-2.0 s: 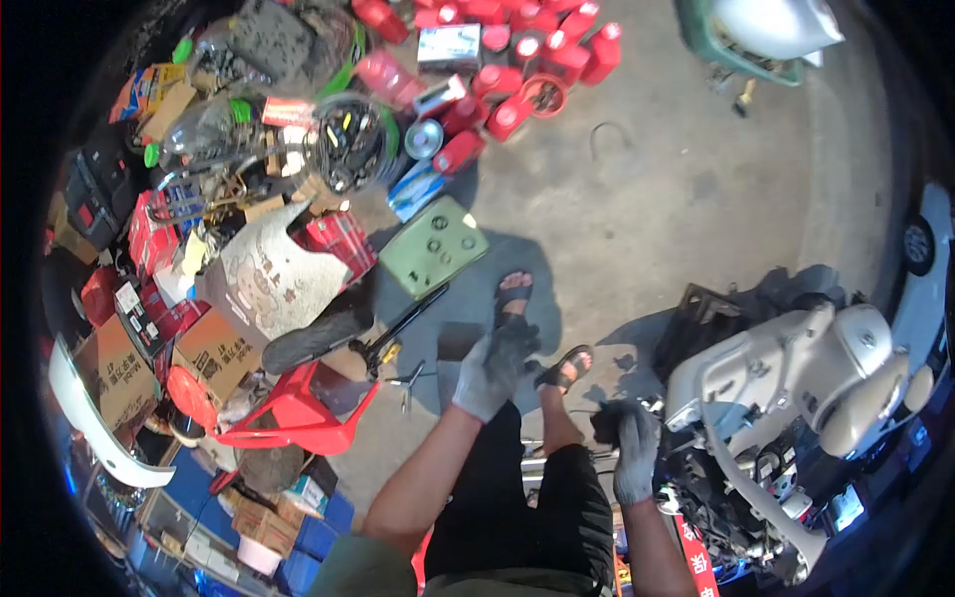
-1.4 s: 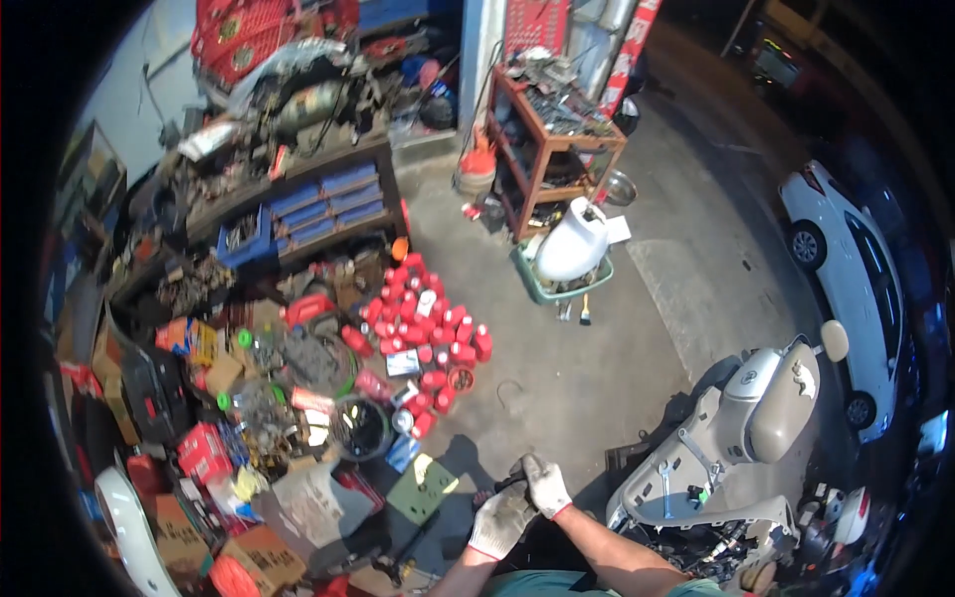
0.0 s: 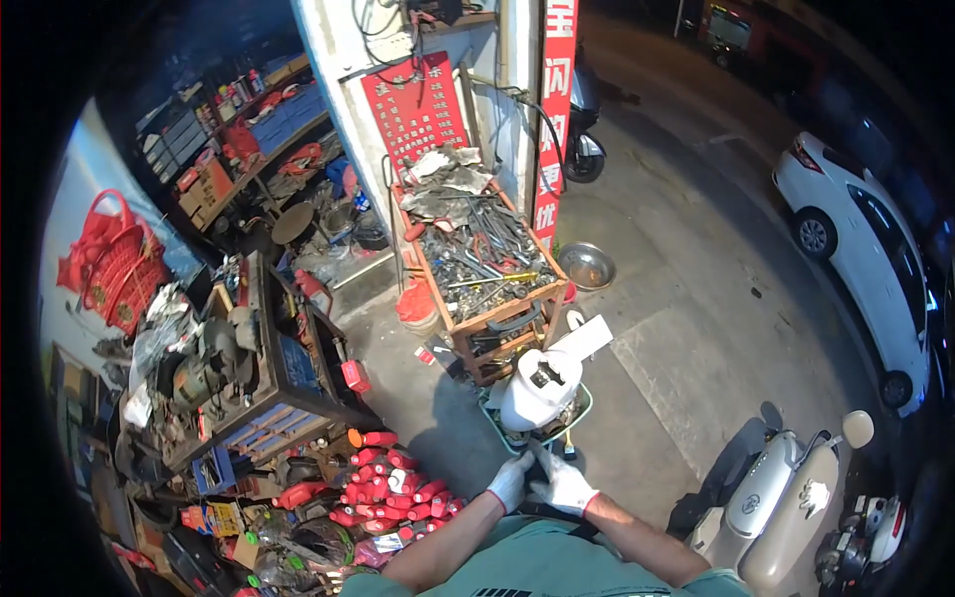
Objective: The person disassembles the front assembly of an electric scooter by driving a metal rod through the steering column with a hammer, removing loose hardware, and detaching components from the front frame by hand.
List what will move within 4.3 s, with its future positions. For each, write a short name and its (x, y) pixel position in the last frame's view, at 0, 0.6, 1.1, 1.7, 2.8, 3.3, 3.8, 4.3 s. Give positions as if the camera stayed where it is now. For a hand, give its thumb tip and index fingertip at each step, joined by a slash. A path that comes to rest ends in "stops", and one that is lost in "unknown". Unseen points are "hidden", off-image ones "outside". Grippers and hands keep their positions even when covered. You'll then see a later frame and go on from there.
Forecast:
dark rag: hidden (530, 311) (554, 266) (554, 286) (565, 299) (554, 317) (554, 284) hidden
left hand: (532, 451)/(542, 450) (536, 314)/(536, 320) (552, 266)/(547, 264) (555, 283)/(544, 285) (569, 306)/(559, 303) (557, 322)/(548, 321) (557, 282)/(546, 284) (561, 276)/(557, 273)
right hand: (532, 486)/(535, 443) (596, 383)/(594, 371) (644, 360)/(640, 358) (554, 324)/(549, 327) (512, 367)/(514, 372) (505, 346)/(501, 349) (561, 314)/(553, 311) (641, 288)/(635, 287)

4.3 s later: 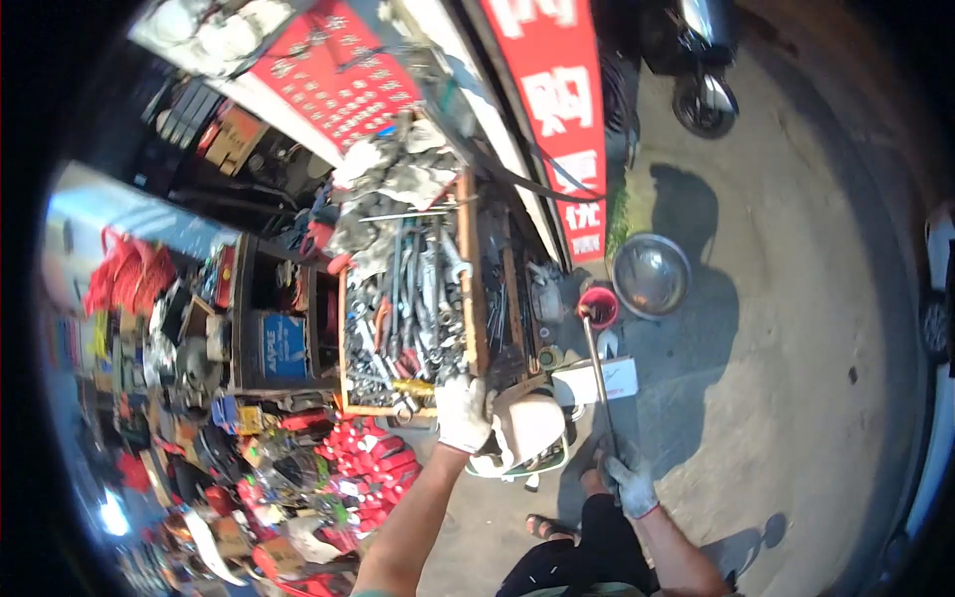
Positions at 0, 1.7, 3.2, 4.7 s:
long steel rod: (600, 385) outside outside outside
left hand: (489, 395)/(482, 391) outside outside outside
right hand: (609, 459)/(606, 447) outside unknown

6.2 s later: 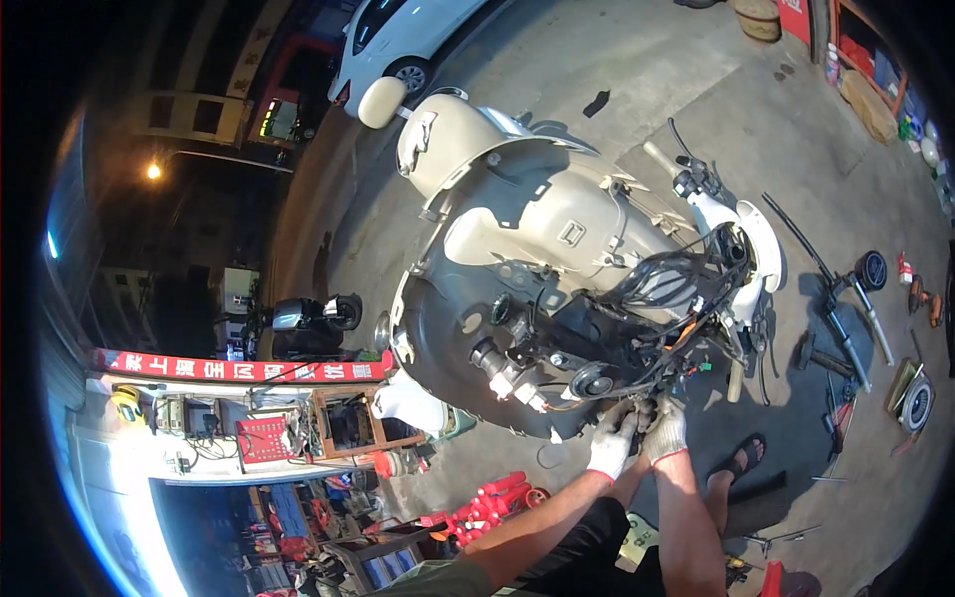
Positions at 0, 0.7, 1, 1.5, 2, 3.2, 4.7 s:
wooden-handled hammer: (822, 358) (822, 358) (822, 358) (822, 358) (815, 319) (747, 436) (675, 426)
left hand: (634, 416)/(630, 404) (637, 398)/(637, 402) (646, 398)/(646, 400) (633, 405)/(631, 411) (619, 412)/(601, 403) (646, 401)/(646, 402) (656, 398)/(658, 401)
right hand: (664, 390)/(651, 392) (637, 407)/(630, 399) (664, 436)/(659, 425) (780, 493)/(778, 491) (827, 369)/(829, 358) (695, 478)/(695, 474) (664, 461)/(667, 454)

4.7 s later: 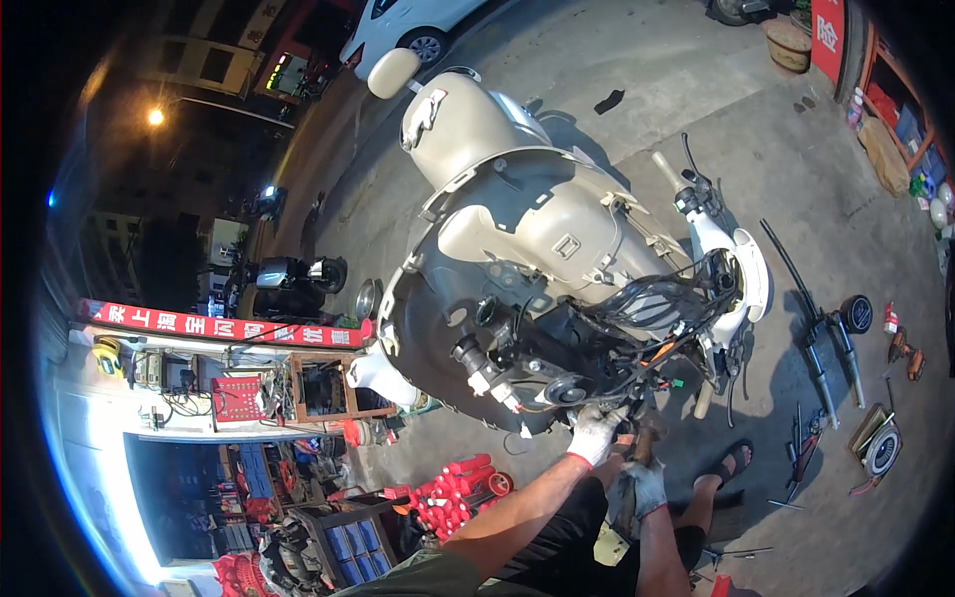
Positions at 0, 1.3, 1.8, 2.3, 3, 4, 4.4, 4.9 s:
wooden-handled hammer: (645, 446) (681, 495) (680, 455) (679, 455) (655, 440) (651, 444) (667, 458) (669, 461)
right hand: (630, 466)/(634, 459) (662, 509)/(668, 503) (649, 468)/(653, 462) (655, 470)/(657, 460) (638, 466)/(644, 456) (638, 468)/(644, 451) (650, 475)/(653, 461) (650, 477)/(656, 464)

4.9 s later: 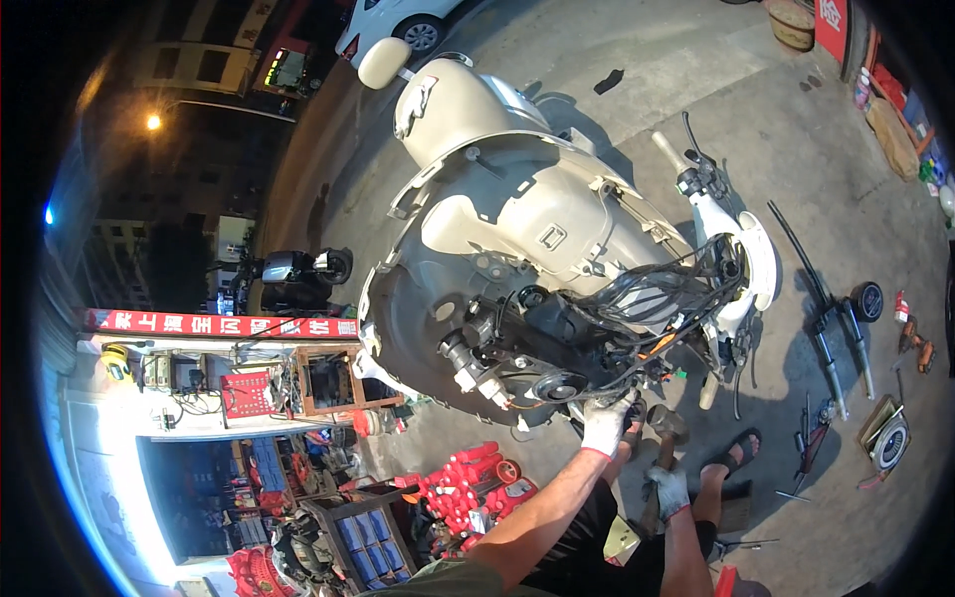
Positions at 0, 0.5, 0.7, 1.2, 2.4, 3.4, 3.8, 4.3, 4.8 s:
long steel rod: (621, 393) (620, 392) (607, 403) (596, 411) (707, 439) (679, 268) (700, 325) hidden hidden
wooden-handled hammer: (662, 454) (675, 477) (689, 488) (746, 458) (766, 395) stops
dark rag: hidden hidden hidden hidden (665, 536) (560, 472) (514, 438) (458, 442) hidden
left hand: (628, 391)/(627, 390) (635, 397)/(633, 392) (622, 407)/(620, 403) (639, 425)/(640, 422) (667, 535)/(686, 518) (552, 445)/(557, 432) (517, 434)/(524, 418) (462, 416)/(463, 398) (473, 421)/(481, 404)
right hand: (645, 469)/(652, 456) (661, 490)/(664, 487) (673, 490)/(672, 493) (764, 455)/(760, 460) (702, 475)/(702, 451) (588, 289)/(600, 284) (604, 310)/(614, 303) (601, 332)/(603, 319) (596, 335)/(602, 330)

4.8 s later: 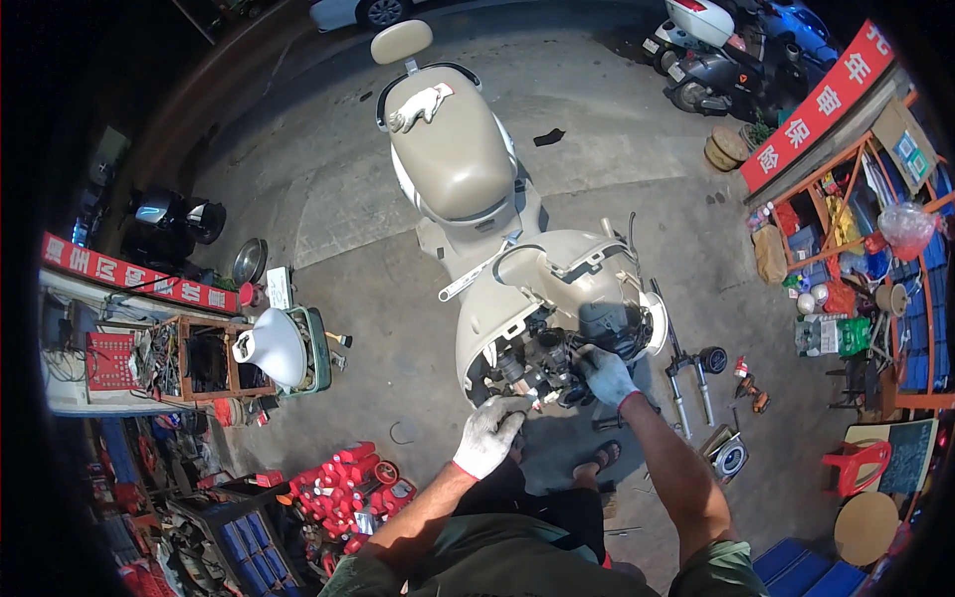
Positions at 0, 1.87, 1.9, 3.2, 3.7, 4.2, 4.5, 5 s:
long steel rod: hidden (649, 502) (650, 504) (581, 511) (563, 504) (556, 514) (563, 517) (572, 528)
dark rag: hidden (523, 531) (518, 535) hidden hidden (532, 496) (536, 500) (521, 536)
metal bearing ring: hidden (521, 543) (516, 546) (469, 525) (479, 518) (478, 511) (478, 511) hidden
left hand: (519, 418)/(525, 405) (534, 526)/(525, 519) (528, 532)/(516, 525) (478, 523)/(474, 529) (481, 522)/(478, 528) (532, 489)/(534, 490) (521, 498)/(525, 495) (510, 529)/(518, 523)
right hand: (578, 361)/(577, 358) (663, 509)/(662, 502) (661, 510)/(660, 503) (587, 518)/(586, 518) (569, 516)/(568, 517) (564, 517)/(566, 513) (575, 529)/(575, 522) (611, 526)/(611, 521)

